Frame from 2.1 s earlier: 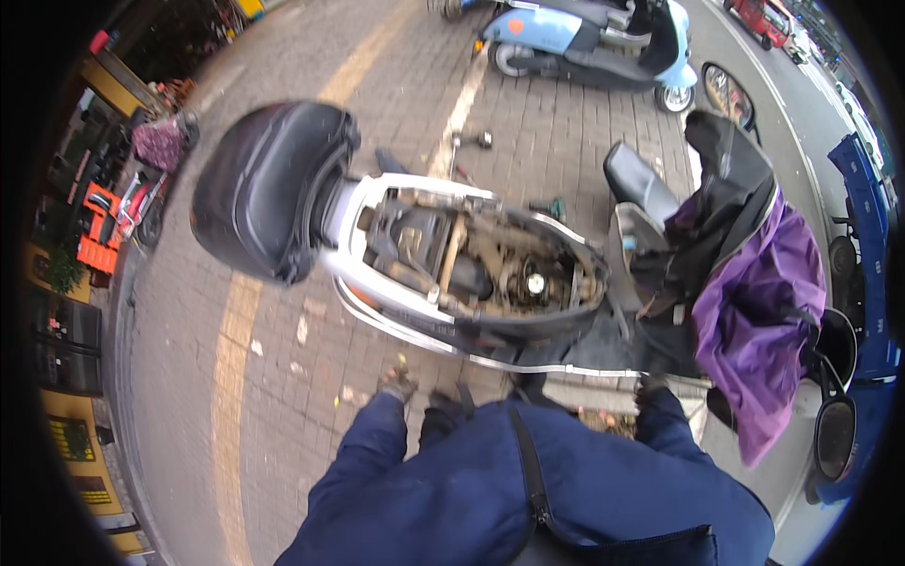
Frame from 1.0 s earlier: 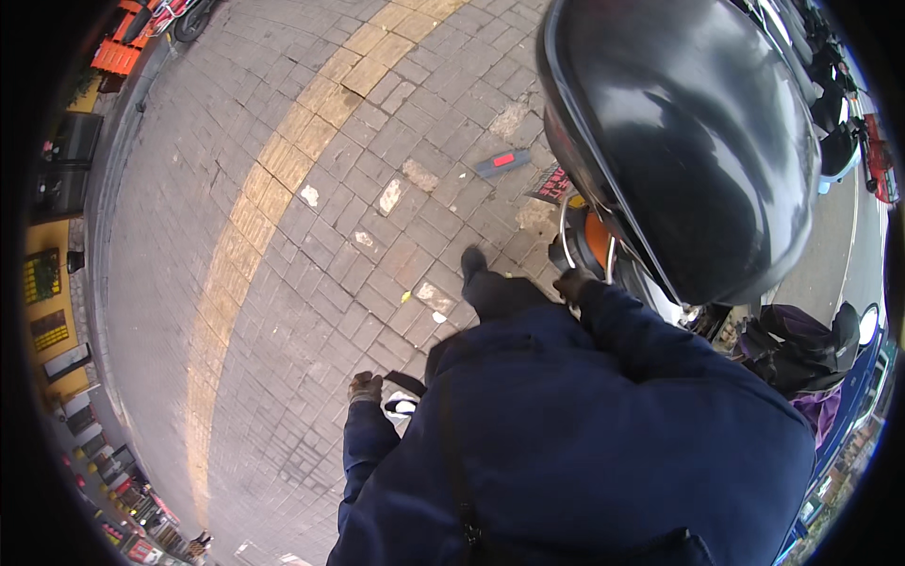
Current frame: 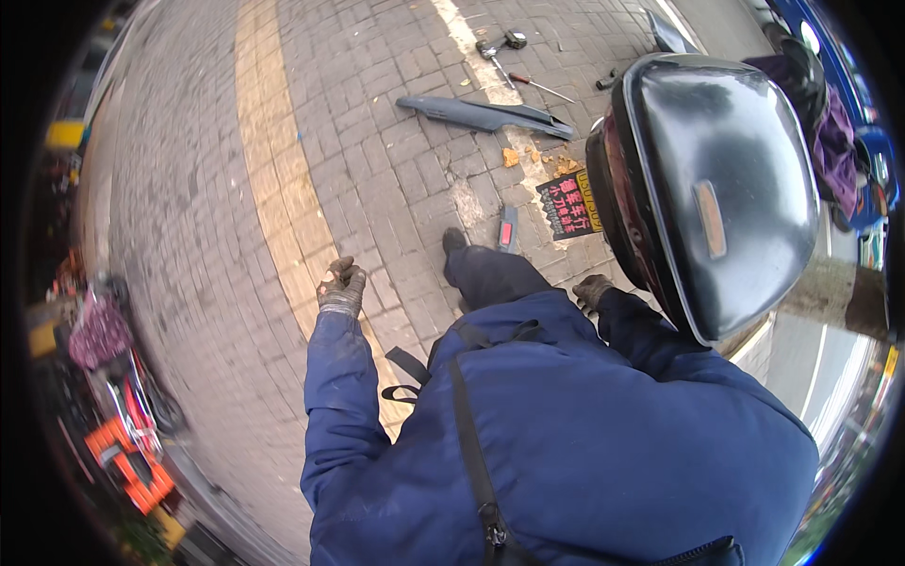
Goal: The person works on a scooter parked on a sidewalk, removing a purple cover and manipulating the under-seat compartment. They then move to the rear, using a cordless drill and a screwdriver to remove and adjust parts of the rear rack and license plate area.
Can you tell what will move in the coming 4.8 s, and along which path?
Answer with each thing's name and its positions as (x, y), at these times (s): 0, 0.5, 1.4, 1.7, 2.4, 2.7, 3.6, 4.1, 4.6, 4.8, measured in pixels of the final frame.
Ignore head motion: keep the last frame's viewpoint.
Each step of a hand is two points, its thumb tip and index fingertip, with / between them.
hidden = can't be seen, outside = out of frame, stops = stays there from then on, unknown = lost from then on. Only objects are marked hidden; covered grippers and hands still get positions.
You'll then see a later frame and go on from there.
long dark gray plastic scooter side panel: (484, 116) (484, 116) (484, 116) (484, 116) (484, 116) (484, 116) (484, 116) (484, 116) (499, 129) (503, 136)
left hand: (359, 273)/(349, 260) (305, 238)/(304, 237) (359, 28)/(358, 28) outside outside outside (661, 67)/(665, 78) (658, 110)/(667, 120) (667, 109)/(672, 116) (659, 102)/(673, 109)
right hand: (571, 288)/(574, 297) (524, 230)/(526, 241) (499, 131)/(496, 141) (516, 128)/(511, 136) (501, 57)/(494, 63) (524, 59)/(518, 63) (528, 32)/(518, 33) (516, 99)/(511, 96) (480, 129)/(479, 130) (484, 133)/(480, 137)

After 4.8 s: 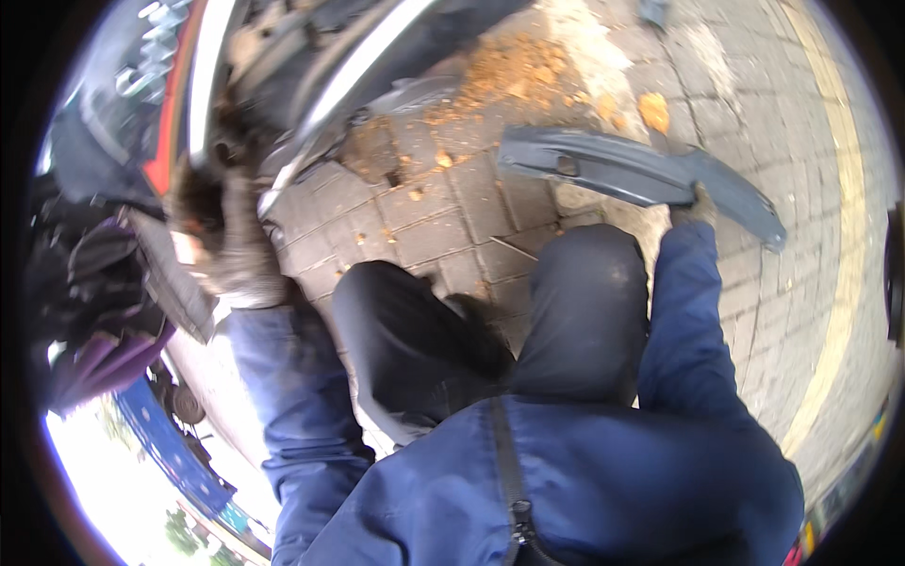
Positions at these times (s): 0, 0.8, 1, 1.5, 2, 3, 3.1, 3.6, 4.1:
long dark gray plastic scooter side panel: (651, 173) (493, 83) (458, 61) (409, 37) (383, 32) (360, 34) (364, 43) (405, 26) (401, 15)
left hand: (238, 175)/(199, 160) (299, 225)/(300, 224) (277, 232)/(308, 215) (257, 230)/(285, 204) (253, 221)/(275, 210) (269, 206)/(288, 202) stops
right hand: (695, 178)/(692, 176) (472, 125)/(471, 104) (389, 151)/(394, 129) (393, 94)/(396, 64) (362, 111)/(357, 69) (381, 82)/(366, 37) (386, 74)/(377, 44) (400, 59)/(394, 43) (479, 2)/outside

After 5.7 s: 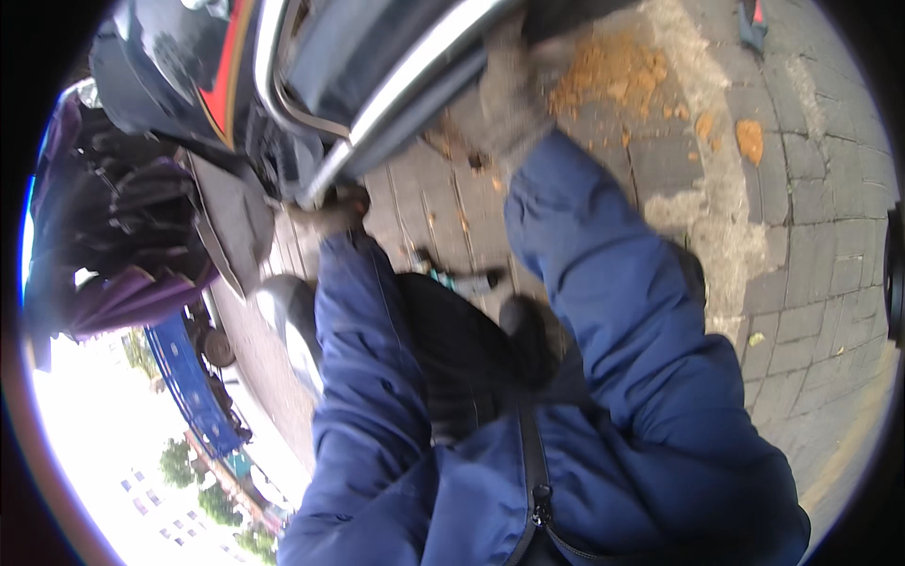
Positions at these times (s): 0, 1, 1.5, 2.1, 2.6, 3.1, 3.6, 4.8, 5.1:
long dark gray plastic scooter side panel: (424, 50) (463, 7) (404, 65) (386, 90) (352, 97) (377, 87) (408, 62) (464, 33) (459, 25)
left hand: (286, 200)/(316, 175) (330, 178)/(307, 175) (310, 168)/(299, 164) (291, 193)/(315, 184) (281, 197)/(309, 177) (286, 196)/(308, 185) (283, 153)/(291, 153) (279, 202)/(310, 192) (301, 197)/(324, 181)
right hand: (494, 35)/(480, 7) (476, 17)/(447, 2) (500, 9)/outside (497, 14)/(433, 3) (417, 74)/(400, 57) (407, 111)/(396, 107) (411, 110)/(408, 98) (443, 106)/(432, 89) (443, 92)/(438, 84)

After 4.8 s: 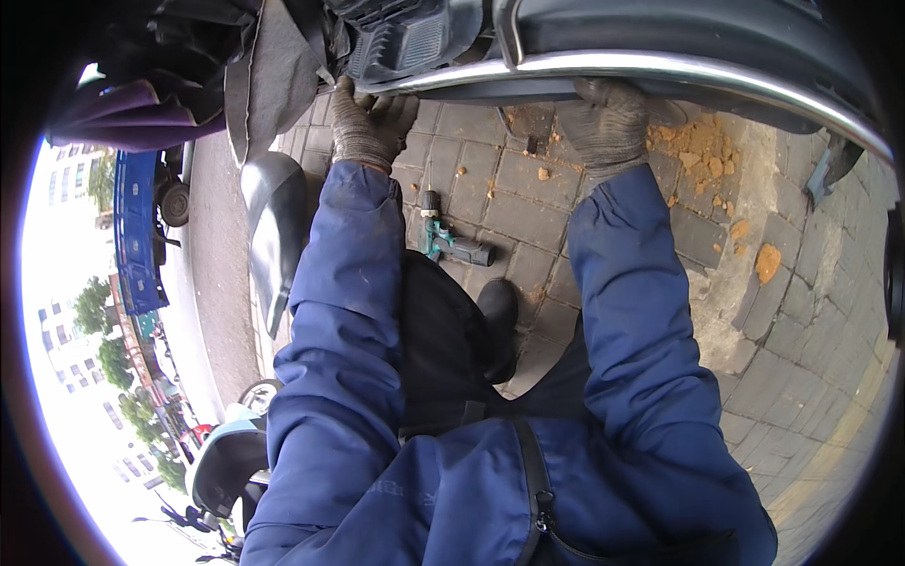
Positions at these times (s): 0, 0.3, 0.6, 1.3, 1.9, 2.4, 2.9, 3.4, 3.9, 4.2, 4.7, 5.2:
long dark gray plastic scooter side panel: (622, 42) (623, 33) (626, 28) (623, 36) (590, 29) (601, 23) (593, 27) (590, 18) (564, 11) (595, 18) (632, 29) (656, 57)
left hand: (342, 80)/(375, 87) (364, 88)/(394, 84) (354, 99)/(380, 93) (392, 84)/(419, 62) (370, 89)/(387, 77) (396, 66)/(365, 40) (397, 65)/(365, 40) (399, 64)/(361, 41) (375, 56)/(386, 61) (384, 55)/(390, 58) (393, 61)/(403, 65) (364, 84)/(396, 75)
right hand: (567, 87)/(566, 67) (578, 76)/(577, 67) (585, 81)/(589, 63) (556, 84)/(556, 72) (522, 80)/(516, 60) (530, 78)/(511, 57) (532, 62)/(510, 54) (534, 44)/(511, 51) (531, 47)/(512, 44) (538, 47)/(517, 46) (550, 57)/(531, 48) (597, 78)/(581, 53)

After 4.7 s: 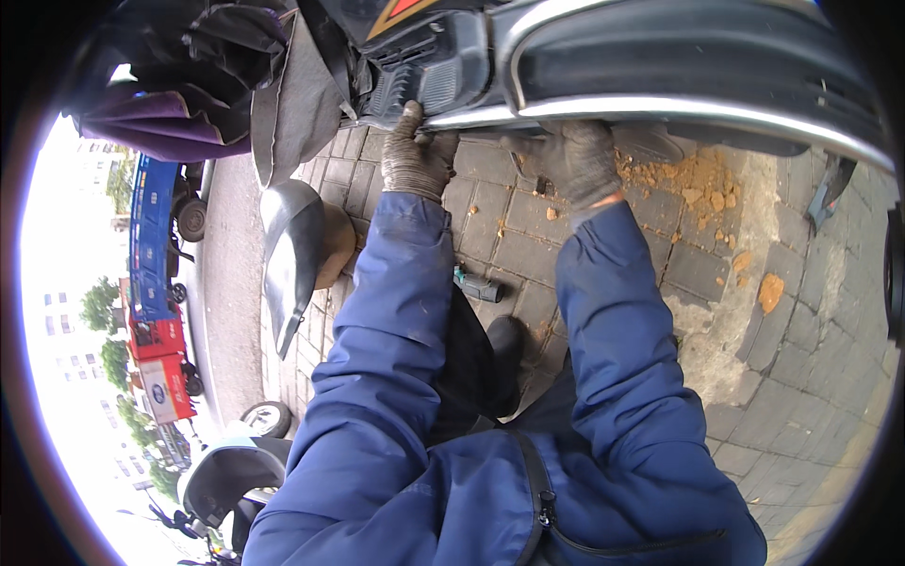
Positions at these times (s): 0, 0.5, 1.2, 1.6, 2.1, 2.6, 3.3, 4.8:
long dark gray plastic scooter side panel: (629, 71) (648, 97) (641, 89) (674, 102) (698, 113) (695, 117) (681, 97) (698, 59)
left hand: (412, 101)/(421, 105) (384, 122)/(414, 115) (377, 110)/(395, 84) (403, 99)/(428, 86) (437, 90)/(456, 99) (447, 109)/(441, 113) (433, 121)/(416, 117) (455, 54)/(436, 35)
right hand: (553, 101)/(536, 92) (595, 120)/(581, 96) (624, 103)/(597, 88) (643, 104)/(611, 96) (695, 136)/(675, 105) (752, 140)/(727, 103) (796, 123)/(751, 64) (770, 119)/(726, 65)

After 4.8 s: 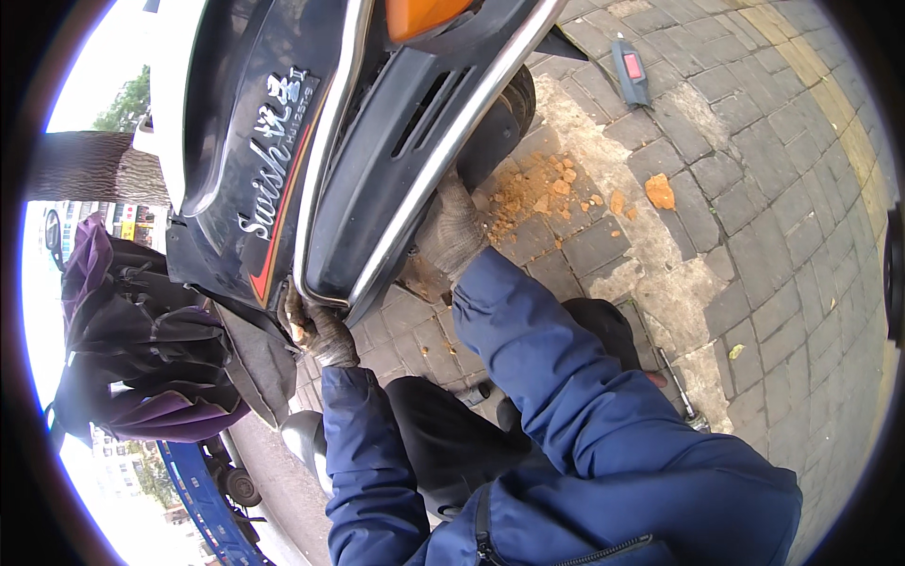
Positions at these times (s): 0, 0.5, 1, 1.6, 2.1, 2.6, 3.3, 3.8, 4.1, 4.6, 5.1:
long dark gray plastic scooter side panel: (389, 184) (380, 184) (380, 189) (397, 200) (401, 195) (402, 197) (399, 199) (406, 198) hidden hidden hidden
left hand: (305, 291)/(291, 283) (308, 291)/(292, 285) (309, 293)/(294, 284) (324, 291)/(304, 273) (325, 291)/(309, 274) (327, 291)/(311, 273) (317, 285)/(309, 274) (314, 276)/(304, 277) stops
right hand: (449, 161)/(417, 152) (447, 164)/(412, 153) (442, 164)/(417, 150) (449, 143)/(409, 140) (448, 155)/(403, 153) (457, 154)/(408, 147) (455, 153)/(406, 148) (465, 162)/(394, 164) unknown

